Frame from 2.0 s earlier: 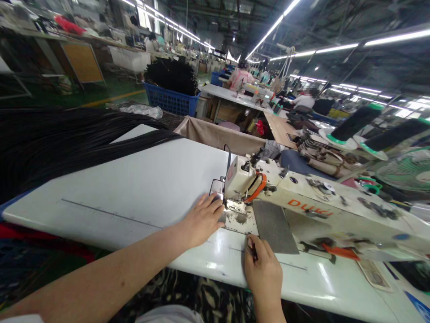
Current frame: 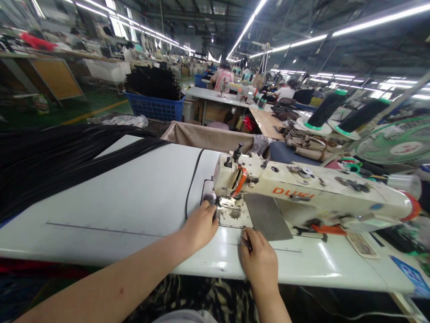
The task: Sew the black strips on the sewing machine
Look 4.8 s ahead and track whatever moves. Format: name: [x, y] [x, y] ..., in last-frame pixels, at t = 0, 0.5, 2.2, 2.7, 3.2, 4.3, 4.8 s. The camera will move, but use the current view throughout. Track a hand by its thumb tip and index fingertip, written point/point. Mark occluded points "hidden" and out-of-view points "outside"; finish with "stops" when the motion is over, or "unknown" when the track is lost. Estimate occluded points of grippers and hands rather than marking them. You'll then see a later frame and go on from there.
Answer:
black strip: [187, 199] [192, 207] [208, 244] [209, 247] [208, 245] [219, 244] [219, 227]
small black thread snips: [249, 243] [249, 245] outside outside outside hidden hidden
left hand: [216, 218]/[217, 213] [213, 227]/[218, 211] [209, 235]/[214, 225] [204, 231]/[213, 227] [201, 229]/[212, 226] [213, 228]/[220, 223] [216, 229]/[221, 223]
right hand: [248, 239]/[244, 232] [248, 238]/[244, 232] outside outside [314, 322]/outside unknown

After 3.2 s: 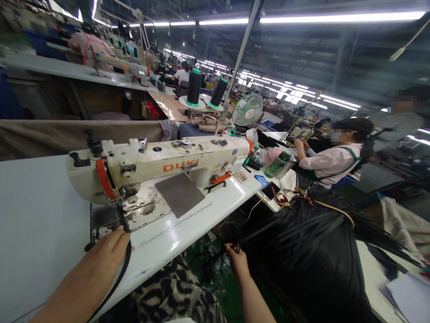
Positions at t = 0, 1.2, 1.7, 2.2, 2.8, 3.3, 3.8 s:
black strip: [127, 257] [134, 248] [129, 231] [123, 220] [114, 207] [103, 186] [100, 172]
black strip: [254, 235] hidden hidden [159, 236] [153, 235] [149, 241] [148, 242]
small black thread snips: [235, 249] hidden hidden hidden hidden [178, 244] [174, 246]
left hand: [107, 250]/[127, 235] [121, 237]/[131, 226] [126, 236]/[132, 226] [127, 235]/[131, 225] [128, 235]/[131, 226] [123, 232]/[128, 223] [122, 224]/[125, 214]

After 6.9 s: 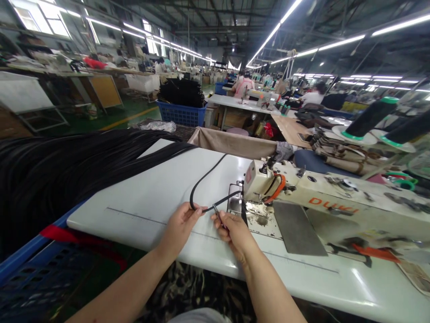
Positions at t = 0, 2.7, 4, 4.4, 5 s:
black strip: [244, 214] [247, 221] hidden [248, 229] [244, 172]
small black thread snips: [219, 216] hidden hidden hidden [258, 251]
left hand: [201, 209]/[200, 209] [229, 230]/[242, 221] unknown
right hand: [219, 209]/[213, 218] [248, 253]/[247, 227] unknown

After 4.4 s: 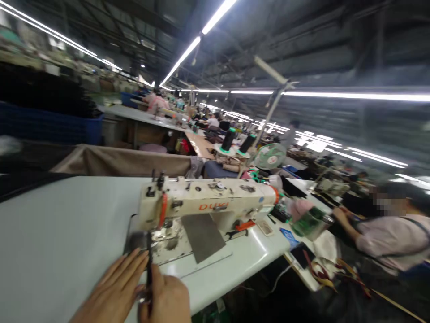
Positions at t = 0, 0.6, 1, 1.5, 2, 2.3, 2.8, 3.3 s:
black strip: [149, 265] [146, 194] [145, 193] [145, 186] [141, 191] [126, 195] [88, 231] [103, 244]
left hand: [134, 286]/[150, 261] [145, 264]/[150, 246] [145, 259]/[150, 241] [142, 239]/[150, 235] [151, 225]/[159, 216] [148, 228]/[151, 222] [138, 243]/[139, 244] [145, 256]/[148, 251]
right hand: [153, 303]/[154, 264] [168, 278]/[163, 262] [166, 279]/[162, 264] [166, 279]/[161, 266] [168, 281]/[162, 270] stops

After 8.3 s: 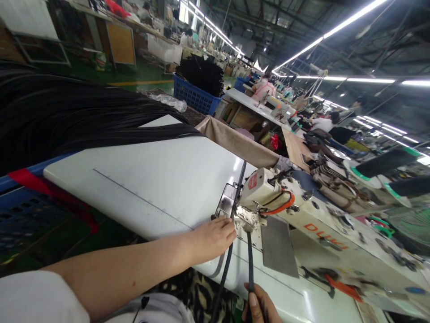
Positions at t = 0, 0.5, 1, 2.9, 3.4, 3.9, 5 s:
black strip: [232, 235] [233, 216] [237, 196] hidden hidden [242, 174] [198, 178]
black strip: hidden hidden hidden [231, 235] [230, 234] [230, 230] [236, 219]
small black thread snips: hidden hidden hidden [232, 262] [231, 257] [230, 255] [215, 224]

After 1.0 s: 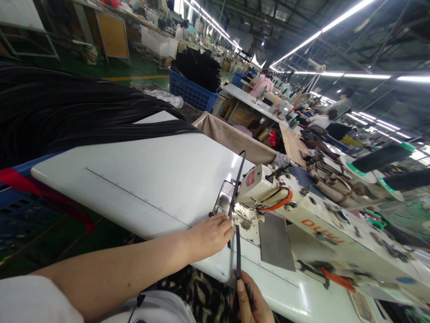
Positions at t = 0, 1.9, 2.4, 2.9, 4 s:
black strip: [234, 193] hidden hidden [240, 171] [195, 175]
black strip: hidden [229, 232] [228, 230] [228, 227] [234, 216]
small black thread snips: hidden [231, 258] [229, 253] [228, 251] [213, 221]

